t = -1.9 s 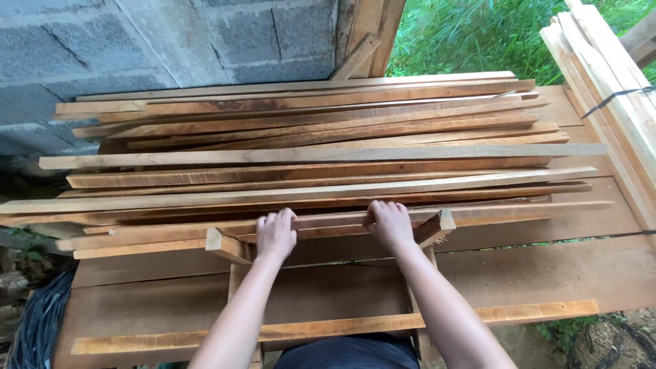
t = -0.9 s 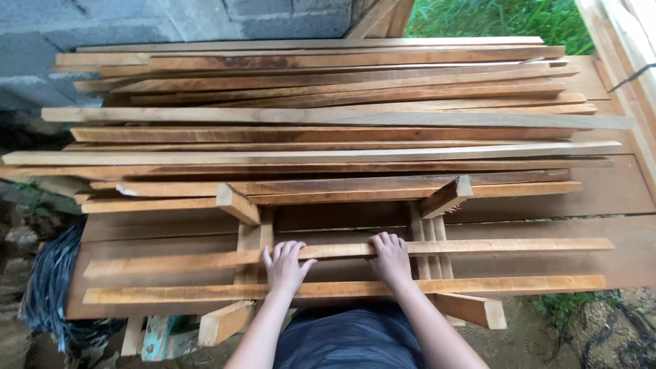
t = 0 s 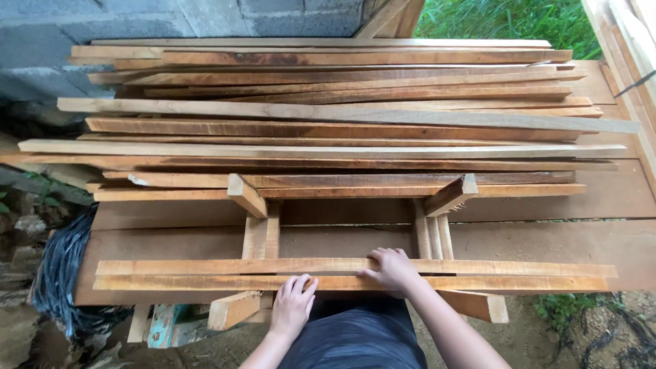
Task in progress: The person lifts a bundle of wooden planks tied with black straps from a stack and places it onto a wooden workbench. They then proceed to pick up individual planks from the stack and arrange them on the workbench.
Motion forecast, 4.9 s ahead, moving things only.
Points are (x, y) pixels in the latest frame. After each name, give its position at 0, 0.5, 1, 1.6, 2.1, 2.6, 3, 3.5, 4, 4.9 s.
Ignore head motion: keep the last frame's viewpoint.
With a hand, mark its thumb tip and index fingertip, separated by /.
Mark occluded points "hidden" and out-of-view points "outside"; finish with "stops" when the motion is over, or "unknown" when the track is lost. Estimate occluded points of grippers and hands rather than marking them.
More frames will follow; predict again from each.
brown plank with a white chipped tip: (350, 181) (350, 181) (350, 181) (350, 181) (350, 181) (350, 181) (350, 181) (350, 181) (350, 181) (362, 185)
left hand: (312, 295)/(312, 282) (314, 292)/(314, 279) (314, 291)/(314, 277) (322, 290)/(301, 256) (322, 290)/(301, 255) (321, 291)/(310, 257) (322, 290)/(313, 255) (330, 269)/(312, 262) (337, 192)/(323, 174) (328, 198)/(321, 179)
right hand: (358, 270)/(373, 258) (353, 266)/(366, 255) (346, 270)/(357, 258) (343, 279)/(360, 261) (344, 279)/(359, 260) (343, 279)/(359, 261) (345, 277)/(362, 263) (345, 274)/(359, 262) (365, 188)/(378, 169) (382, 199)/(382, 177)

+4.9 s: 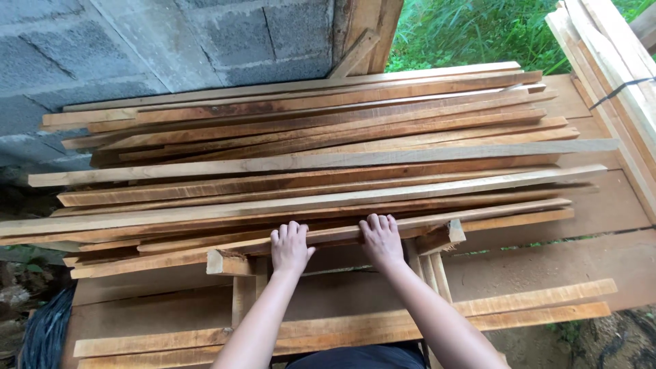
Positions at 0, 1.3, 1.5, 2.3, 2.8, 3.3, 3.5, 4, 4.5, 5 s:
brown plank with a white chipped tip: (346, 233) (333, 281) (340, 277) (343, 302) (350, 301) (344, 306) stops
left hand: (312, 251)/(303, 232) (314, 292)/(312, 276) (312, 288)/(309, 271) (326, 350)/(327, 328) stops
right hand: (368, 246)/(365, 223) (355, 287)/(360, 268) (345, 284)/(355, 265) (348, 309)/(354, 293) (347, 311)/(356, 297) (337, 306)/(347, 290) (336, 309)/(347, 300) (337, 314)/(348, 299) (335, 324)/(346, 297) (337, 327)/(352, 299)

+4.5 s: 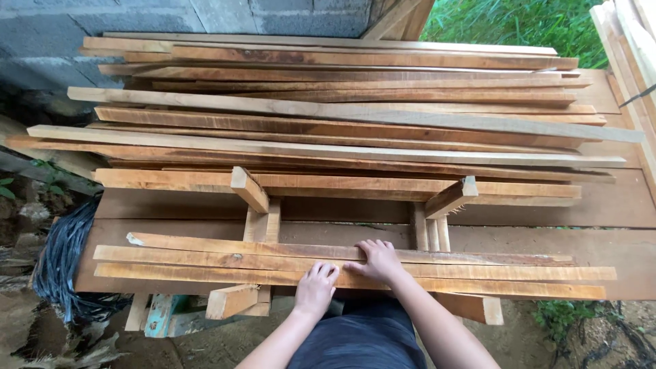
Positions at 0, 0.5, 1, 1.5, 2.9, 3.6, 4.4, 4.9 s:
left hand: (332, 287)/(335, 269) (333, 287)/(336, 268) (336, 286)/(338, 268) (336, 288)/(335, 263) (331, 290)/(333, 268) (337, 291)/(328, 248) (344, 244)/(326, 243) (319, 199)/(319, 179)
right hand: (345, 266)/(358, 246) (346, 269)/(363, 250) (351, 269)/(364, 253) (353, 271)/(368, 257) (348, 253)/(358, 242) (344, 256)/(356, 247) (348, 237)/(356, 237) (378, 201)/(384, 180)

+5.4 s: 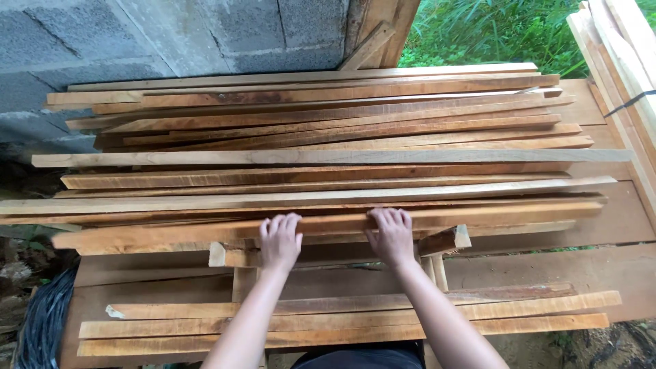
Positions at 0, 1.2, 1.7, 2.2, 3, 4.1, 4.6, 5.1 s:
orange wooden plank with saw marks: (343, 335) (343, 335) (343, 335) (343, 335) (343, 335) (336, 307) (344, 309) (344, 309)
long tan wooden plank: (348, 320) (348, 320) (348, 320) (348, 320) (348, 320) (344, 292) (352, 296) (352, 296)
brown plank with a white chipped tip: (342, 304) (342, 304) (342, 304) (342, 304) (342, 304) (332, 279) (340, 283) (340, 283)
golden-orange wooden plank: (331, 224) (330, 269) (330, 292) (333, 290) (334, 287) (309, 301) (366, 342) (352, 343)
left hand: (300, 234)/(300, 217) (318, 281)/(313, 262) (328, 334)/(313, 297) (326, 346)/(309, 312) (325, 342)/(308, 306) (328, 320)/(321, 307) (328, 356)/(310, 326) (326, 349)/(306, 329)
right hand: (366, 230)/(368, 212) (344, 281)/(348, 259) (342, 308)/(349, 280) (339, 305)/(349, 278) (338, 297)/(349, 273) (343, 306)/(358, 284) (353, 350)/(367, 328) (353, 347)/(363, 330)

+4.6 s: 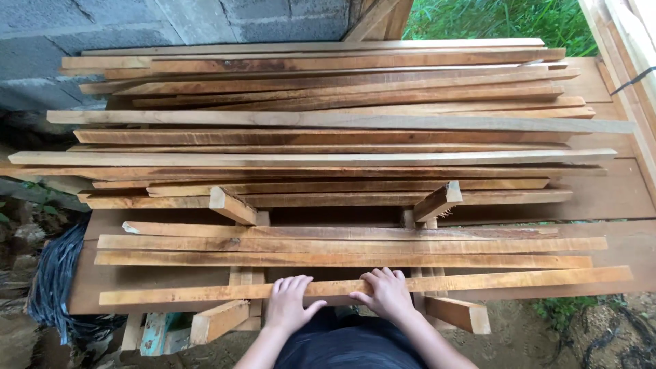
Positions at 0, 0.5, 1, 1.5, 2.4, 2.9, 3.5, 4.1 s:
orange wooden plank with saw marks: (343, 260) (343, 260) (345, 260) (347, 273) (345, 275) stops
golden-orange wooden plank: (362, 286) (349, 288) stops
left hand: (326, 301)/(310, 276) (325, 295)/(306, 279) (316, 276)/(306, 254) (324, 284)/(301, 260) (324, 292)/(305, 260) (320, 291)/(304, 260) (318, 291)/(304, 264) (315, 263)/(308, 243)
right hand: (350, 295)/(364, 278) (350, 293)/(360, 281) (363, 266)/(370, 256) (360, 273)/(371, 265) (350, 277)/(363, 269) (348, 279)/(360, 261) (336, 283)/(368, 278) (359, 259)/(368, 243)

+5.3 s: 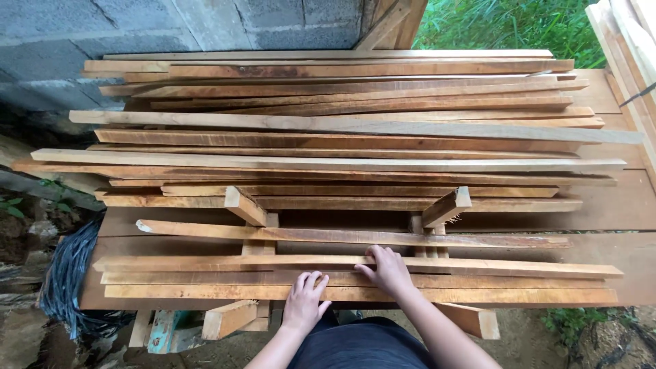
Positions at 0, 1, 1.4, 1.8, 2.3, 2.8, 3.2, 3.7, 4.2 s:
orange wooden plank with saw marks: (354, 280) (354, 280) (354, 280) (354, 280) (354, 280) (354, 280) (354, 280) (354, 280) (349, 246)
long tan wooden plank: (357, 263) (356, 257) (355, 260) (350, 256) (353, 261) (359, 261) (356, 263) (360, 263) (354, 234)
brown plank with a white chipped tip: (353, 237) (353, 237) (353, 237) (353, 237) (353, 237) (353, 237) (353, 237) (357, 232) (334, 253)
golden-orange wooden plank: (360, 294) (360, 294) (360, 294) (360, 294) (360, 294) (360, 294) (360, 294) (360, 294) (354, 260)
left hand: (328, 301)/(324, 276) (327, 301)/(324, 275) (327, 298)/(323, 273) (327, 299)/(323, 275) (327, 298)/(323, 273) (327, 300)/(323, 274) (328, 299)/(323, 273) (329, 298)/(324, 272) (340, 271)/(329, 275)
right hand: (356, 267)/(370, 255) (358, 260)/(365, 249) (350, 267)/(366, 254) (356, 262)/(367, 257) (352, 267)/(358, 251) (356, 265)/(359, 256) (349, 260)/(353, 254) (349, 239)/(354, 223) (363, 269)/(365, 247)

